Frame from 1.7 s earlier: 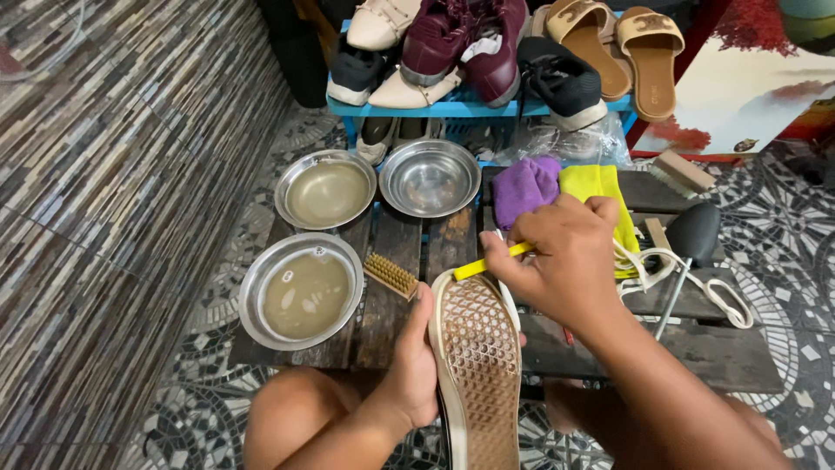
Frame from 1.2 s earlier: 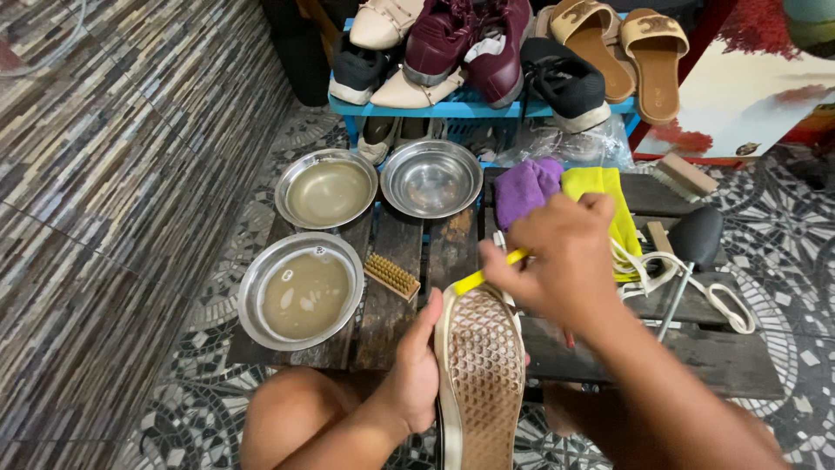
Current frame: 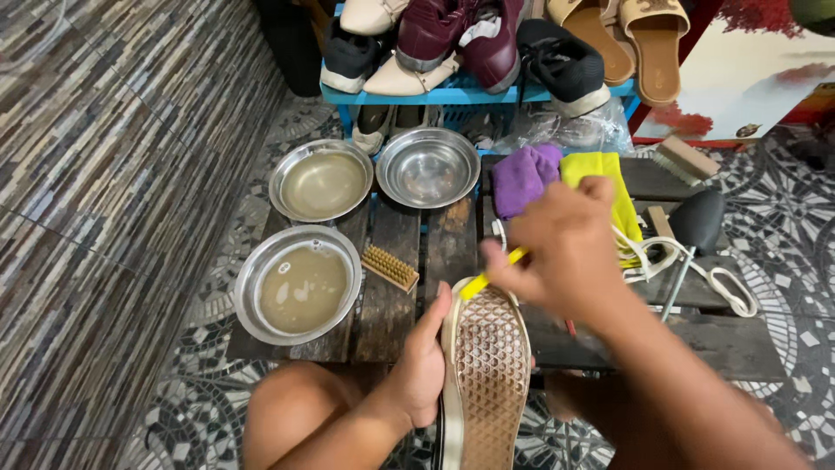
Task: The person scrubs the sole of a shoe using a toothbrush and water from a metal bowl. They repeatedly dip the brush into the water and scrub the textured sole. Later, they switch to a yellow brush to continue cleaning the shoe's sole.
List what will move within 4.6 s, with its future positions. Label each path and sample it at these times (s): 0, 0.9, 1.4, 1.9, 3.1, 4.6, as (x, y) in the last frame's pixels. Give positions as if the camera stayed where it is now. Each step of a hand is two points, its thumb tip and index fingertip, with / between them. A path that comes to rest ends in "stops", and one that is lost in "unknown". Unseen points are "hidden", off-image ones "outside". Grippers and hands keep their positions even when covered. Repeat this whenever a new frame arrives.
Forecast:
sneaker with brown waffle sole: (488, 379) (485, 380) (484, 375) (486, 375) (480, 375) (451, 353)
yellow-handled brush: (488, 277) (493, 276) (489, 274) (490, 271) (466, 286) (484, 275)
left hand: (442, 285)/(519, 323) (437, 286)/(515, 317) (433, 287)/(512, 324) (432, 289)/(507, 306) (434, 284)/(506, 301) (367, 275)/(446, 260)
right hand: (487, 243)/(530, 264) (494, 241)/(537, 260) (499, 239)/(536, 267) (503, 240)/(536, 272) (480, 248)/(511, 270) (504, 300)/(501, 286)

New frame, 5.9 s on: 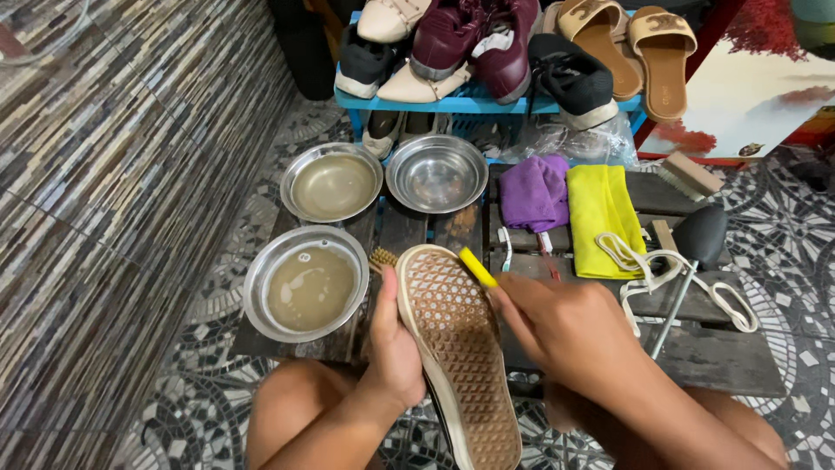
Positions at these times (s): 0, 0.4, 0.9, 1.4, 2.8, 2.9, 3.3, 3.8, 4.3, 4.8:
sneaker with brown waffle sole: (461, 356) (456, 353) (456, 355) (446, 352) (449, 354) (456, 361) (457, 362) (460, 364) (468, 371) (473, 373)
yellow-handled brush: (484, 275) (482, 282) (481, 271) (479, 277) (489, 291) (487, 284) (496, 288) (493, 280) (492, 279) (496, 273)
left hand: (383, 270)/(454, 263) (378, 268)/(456, 261) (383, 272)/(451, 262) (372, 271)/(440, 258) (368, 274)/(450, 264) (381, 279)/(458, 272) (388, 278)/(472, 287) (399, 277)/(476, 285) (415, 286)/(490, 297) (419, 288)/(500, 310)
right hand: (499, 306)/(510, 305) (499, 311)/(514, 312) (498, 301)/(514, 304) (495, 307)/(511, 306) (507, 321)/(516, 316) (504, 314)/(519, 313) (515, 309)/(528, 311) (512, 306)/(531, 307) (511, 300)/(521, 296) (513, 281)/(508, 268)

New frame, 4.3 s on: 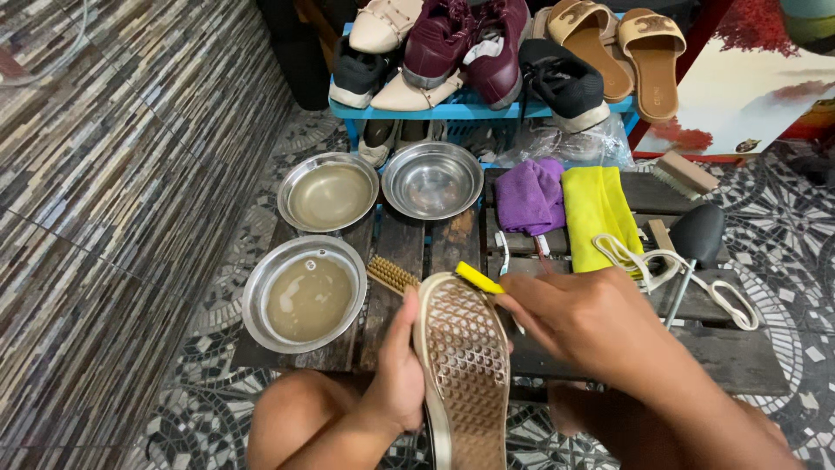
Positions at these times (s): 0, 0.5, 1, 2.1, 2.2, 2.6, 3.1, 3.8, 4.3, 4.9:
sneaker with brown waffle sole: (466, 376) (471, 379) (480, 383) (471, 377) (475, 378) (465, 373) (460, 369) (457, 367) (445, 362) (437, 356)
left hand: (411, 292)/(486, 302) (415, 294)/(496, 314) (425, 298)/(504, 321) (413, 292)/(495, 303) (417, 292)/(491, 295) (406, 290)/(482, 296) (401, 289)/(477, 290) (388, 288)/(457, 274) (371, 283)/(444, 267) (348, 284)/(425, 260)
right hand: (507, 304)/(517, 300) (507, 285)/(502, 272) (497, 287)/(506, 283) (506, 279)/(512, 276) (496, 279)/(503, 277) (506, 289)/(506, 277) (494, 285)/(499, 279) (488, 285)/(492, 280) (495, 300)/(501, 298) (497, 307)/(495, 299)

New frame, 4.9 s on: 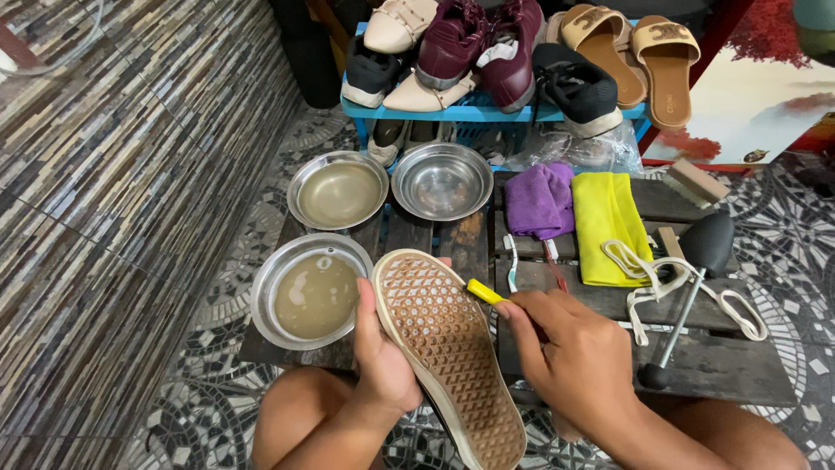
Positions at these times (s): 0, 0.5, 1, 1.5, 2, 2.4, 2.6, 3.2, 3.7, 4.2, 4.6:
sneaker with brown waffle sole: (449, 358) (465, 370) (476, 377) (488, 387) (487, 389) (483, 384) (485, 383) (474, 380) (484, 385) stops
yellow-handled brush: (492, 296) (489, 284) (492, 281) (480, 288) (488, 290) (497, 284) (496, 282) (509, 281) (489, 287) (499, 287) (487, 296)
left hand: (362, 282)/(438, 262) (391, 293)/(458, 278) (412, 295)/(486, 295) (438, 299)/(517, 344) (438, 298)/(513, 323) (435, 295)/(514, 335) (434, 296)/(514, 327) (427, 294)/(509, 319) (443, 292)/(508, 319) (447, 291)/(506, 308) (448, 295)/(504, 309)
right hand: (510, 311)/(508, 302) (504, 296)/(507, 292) (507, 288)/(508, 287) (493, 287)/(510, 291) (502, 290)/(515, 287) (507, 287)/(517, 282) (508, 285)/(522, 285) (517, 282)/(526, 283) (503, 290)/(517, 288) (505, 290)/(521, 290) (497, 299)/(511, 294)

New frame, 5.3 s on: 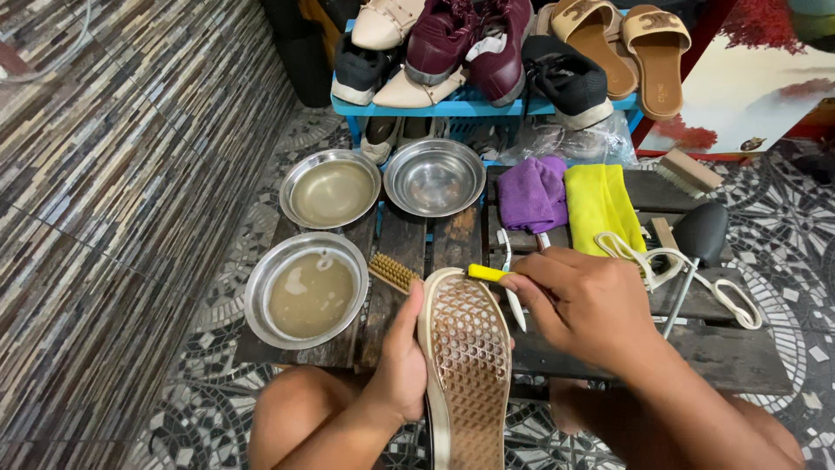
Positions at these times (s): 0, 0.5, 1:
sneaker with brown waffle sole: (466, 372) (459, 367) (417, 347)
yellow-handled brush: (496, 275) (496, 290) (530, 273)
left hand: (415, 284)/(494, 312) (395, 284)/(469, 283) (325, 280)/(425, 259)
right hand: (510, 280)/(513, 277) (512, 304)/(519, 301) (544, 283)/(533, 308)

